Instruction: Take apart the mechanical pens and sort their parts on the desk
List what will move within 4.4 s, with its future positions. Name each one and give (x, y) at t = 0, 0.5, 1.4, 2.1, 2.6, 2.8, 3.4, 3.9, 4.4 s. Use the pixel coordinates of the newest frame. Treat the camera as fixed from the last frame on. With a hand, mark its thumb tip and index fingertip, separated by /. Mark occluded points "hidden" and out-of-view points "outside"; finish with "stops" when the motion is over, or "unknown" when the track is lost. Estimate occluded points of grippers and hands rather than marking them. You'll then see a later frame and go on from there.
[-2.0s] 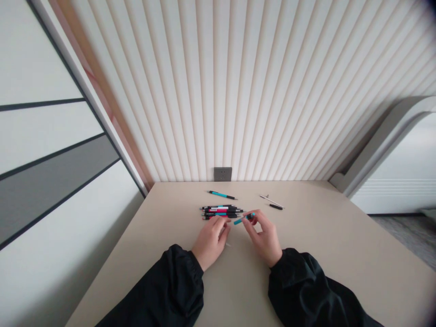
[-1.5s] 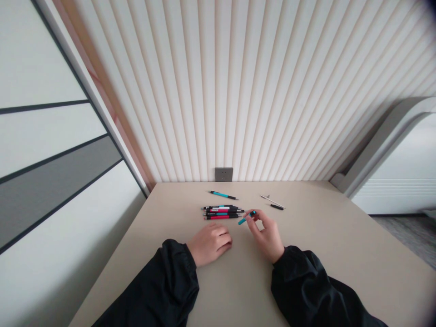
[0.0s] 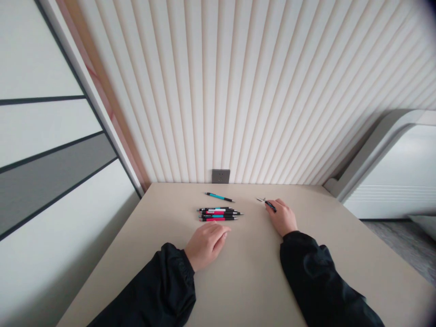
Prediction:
teal pen barrel: (270, 206) (267, 206) (281, 200) (281, 200) (276, 203) (276, 202) (281, 201) (287, 203) (286, 209)
right hand: (268, 205)/(266, 204) (265, 206)/(263, 206) (280, 198)/(278, 193) (281, 197)/(279, 195) (275, 199)/(274, 195) (276, 199)/(276, 192) (282, 197)/(282, 191) (283, 205)/(282, 200) (285, 203)/(282, 200)

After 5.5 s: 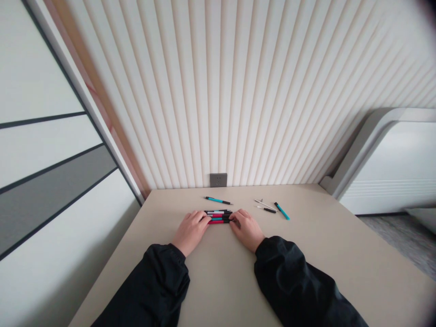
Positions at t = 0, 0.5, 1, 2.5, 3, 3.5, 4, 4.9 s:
teal pen barrel: (282, 211) (282, 211) (282, 211) (281, 198) stops
pink pen: (217, 222) (220, 228) (220, 229) (222, 231) stops
black pen grip: (270, 211) (270, 211) (270, 211) (270, 211) (269, 209) (269, 210) (264, 219) (265, 217)
white ink refill: (264, 204) (264, 204) (264, 204) (264, 204) (261, 203) (259, 208) (253, 213) (253, 215)
small metal spring: (259, 207) (259, 207) (259, 207) (259, 207) (259, 207) (257, 209) (255, 218) (253, 219)
black pen grip: (227, 221) (227, 227) (224, 229) (226, 231) stops
left hand: (207, 224)/(211, 222) (212, 230)/(213, 226) (214, 230)/(220, 228) (219, 234)/(222, 232) stops
right hand: (233, 223)/(230, 222) (234, 228)/(232, 228) (232, 229)/(229, 230) (280, 198)/(279, 195) (267, 210)/(267, 207) (267, 210)/(263, 210) (261, 219)/(257, 216) (285, 209)/(280, 208)

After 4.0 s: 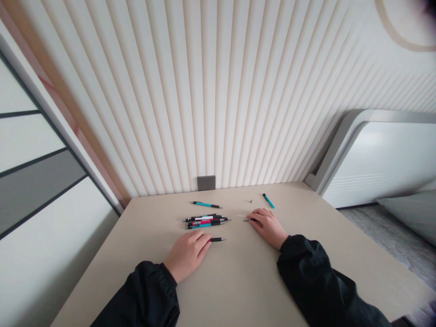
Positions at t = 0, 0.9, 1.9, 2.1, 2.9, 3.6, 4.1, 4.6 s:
black pen grip: (255, 221) (256, 219) (256, 219) (256, 219) (256, 219) (254, 220) (268, 232) (272, 221)
white ink refill: (243, 216) (244, 218) (244, 218) (244, 218) (244, 218) (243, 218) (266, 223) (263, 230)
silver pen tip: (251, 201) (251, 201) (251, 202) (247, 204) (239, 205) stops
right hand: (251, 221)/(247, 219) (275, 209)/(270, 209) (253, 202)/(252, 201) (249, 203)/(247, 203) (257, 201)/(256, 198) (253, 219)/(249, 215) (268, 233)/(265, 234) (275, 224)/(274, 227)

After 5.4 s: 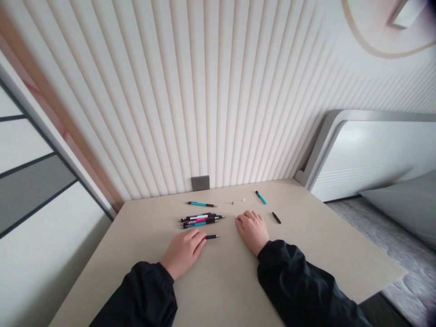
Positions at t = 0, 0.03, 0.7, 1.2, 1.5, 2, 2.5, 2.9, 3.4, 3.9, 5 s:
silver pen tip: (219, 236) (219, 236) (218, 238) (218, 237) (218, 236) (217, 235) (218, 235) (218, 235) (220, 232) (228, 217) (236, 204)
right hand: (239, 220)/(240, 223) (238, 219)/(239, 223) (236, 220)/(240, 227) (215, 231)/(214, 237) (219, 233)/(220, 245) (217, 239)/(214, 235) (218, 239)/(215, 234) (218, 239)/(214, 233) (221, 232)/(218, 232) (231, 218)/(227, 216) (238, 205)/(234, 200)

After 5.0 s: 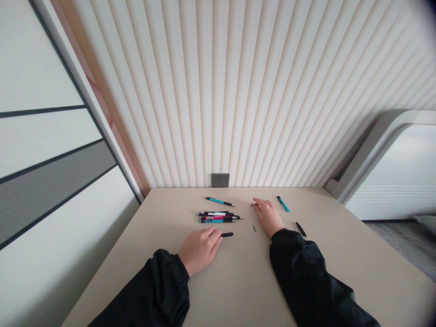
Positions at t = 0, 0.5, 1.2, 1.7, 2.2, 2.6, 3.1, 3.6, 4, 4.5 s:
black pen grip: (228, 234) (227, 233) (228, 238) (231, 239) (231, 238) (231, 238) (232, 239) (228, 240) (237, 237) (244, 234)
right hand: (257, 206)/(253, 201) (246, 218)/(240, 215) (235, 236)/(236, 245) (236, 238)/(237, 248) (234, 240)/(233, 238) (234, 241)/(232, 235) (234, 243)/(231, 238) (235, 243)/(231, 239) (235, 241)/(229, 236) (239, 235)/(236, 234)

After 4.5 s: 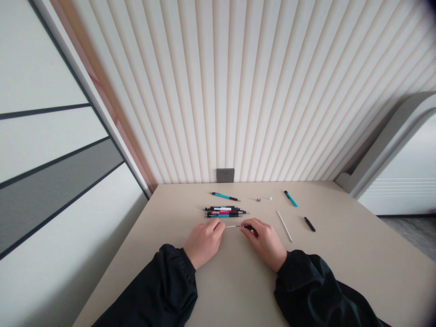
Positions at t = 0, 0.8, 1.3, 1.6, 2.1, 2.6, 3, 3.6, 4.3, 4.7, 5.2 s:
black pen grip: (250, 228) (309, 209) (314, 217) (312, 220) stops
small metal spring: (238, 226) (238, 223) (238, 223) (238, 222) (239, 225) (241, 225) (248, 220) (260, 219) stops
right hand: (245, 229)/(242, 228) (303, 207)/(301, 205) (309, 215)/(309, 214) (309, 215)/(309, 211) (307, 225)/(306, 215) (257, 223)/(253, 220) (254, 222)/(252, 225) (265, 223)/(264, 221) (260, 226)/(258, 216) (258, 224)/(254, 219) (262, 223)/(258, 219)

